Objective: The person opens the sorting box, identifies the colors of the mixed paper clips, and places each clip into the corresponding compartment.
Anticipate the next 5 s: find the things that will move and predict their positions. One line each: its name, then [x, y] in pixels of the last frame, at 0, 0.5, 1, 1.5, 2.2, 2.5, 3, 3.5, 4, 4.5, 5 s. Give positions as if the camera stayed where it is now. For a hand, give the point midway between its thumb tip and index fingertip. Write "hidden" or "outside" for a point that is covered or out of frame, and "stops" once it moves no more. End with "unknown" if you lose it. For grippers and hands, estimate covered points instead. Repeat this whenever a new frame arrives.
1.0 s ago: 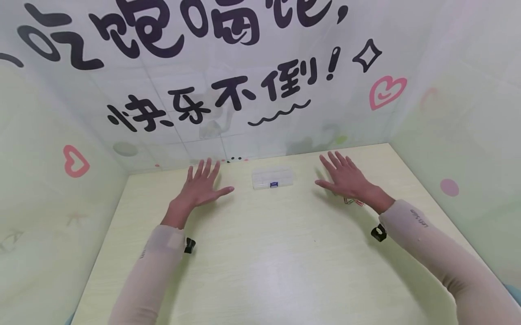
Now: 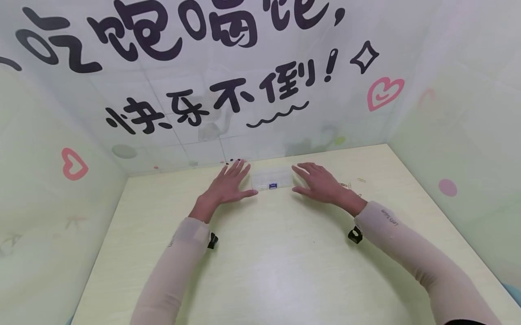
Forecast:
left hand: [245, 177] [256, 178] stops
right hand: [286, 177] [277, 182] [270, 185] [269, 185] [268, 185] [268, 185] [269, 189] [271, 187] [278, 175] stops

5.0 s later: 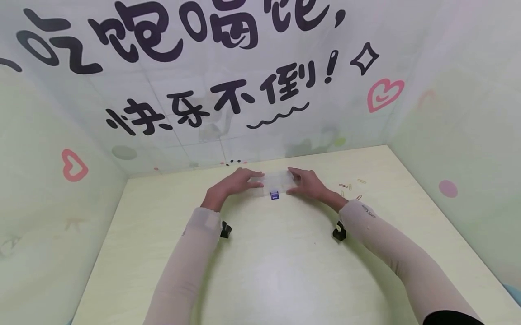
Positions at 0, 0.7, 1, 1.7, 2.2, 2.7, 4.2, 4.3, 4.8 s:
left hand: [257, 180] [250, 160] [246, 158] [250, 175] [251, 181] stops
right hand: [280, 180] [280, 179] [280, 180] [280, 180] [281, 181] [293, 180] [324, 192] stops

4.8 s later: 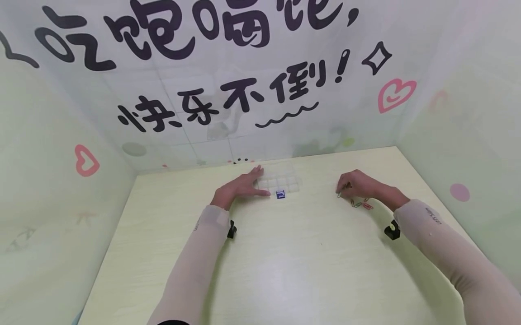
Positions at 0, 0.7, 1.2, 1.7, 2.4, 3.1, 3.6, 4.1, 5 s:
green paper clip: [339, 194] [339, 194] [334, 189] [321, 183] [306, 178] [293, 177] stops
right hand: [331, 194] [334, 195] [329, 190] [317, 183] [300, 176] [287, 177] [286, 176] [296, 178] [321, 187]

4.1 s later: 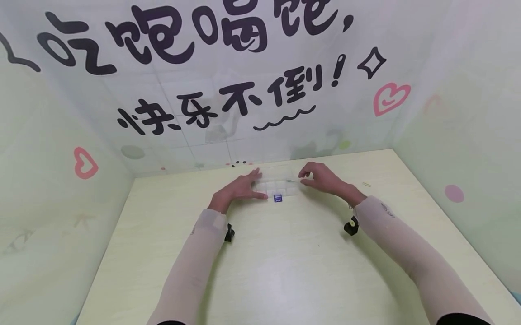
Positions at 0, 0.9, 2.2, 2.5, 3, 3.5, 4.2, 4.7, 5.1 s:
green paper clip: [355, 206] [355, 206] [355, 206] [354, 207] [353, 207] [351, 205] [342, 196] [330, 190] [320, 185]
right hand: [294, 179] [318, 189] [344, 206] [345, 208] [346, 208] [346, 205] [337, 198] [326, 190] [315, 185]

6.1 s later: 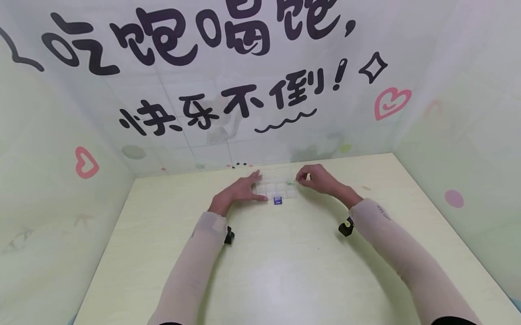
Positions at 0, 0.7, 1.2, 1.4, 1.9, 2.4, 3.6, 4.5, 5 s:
right hand: [291, 182] [284, 181] [293, 182] [299, 183] [314, 187] [328, 196] [341, 208] stops

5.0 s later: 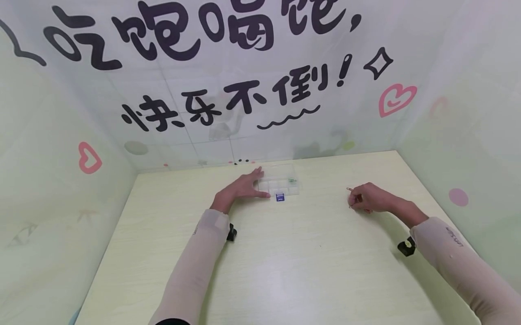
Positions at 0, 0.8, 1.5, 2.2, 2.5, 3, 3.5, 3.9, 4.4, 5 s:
red paper clip: [350, 207] [340, 201] [323, 192] [304, 186] [298, 186] [293, 185] stops
right hand: [345, 208] [335, 202] [317, 193] [299, 185] [293, 184] [286, 184] [287, 184] [295, 182] [307, 181] [325, 181]

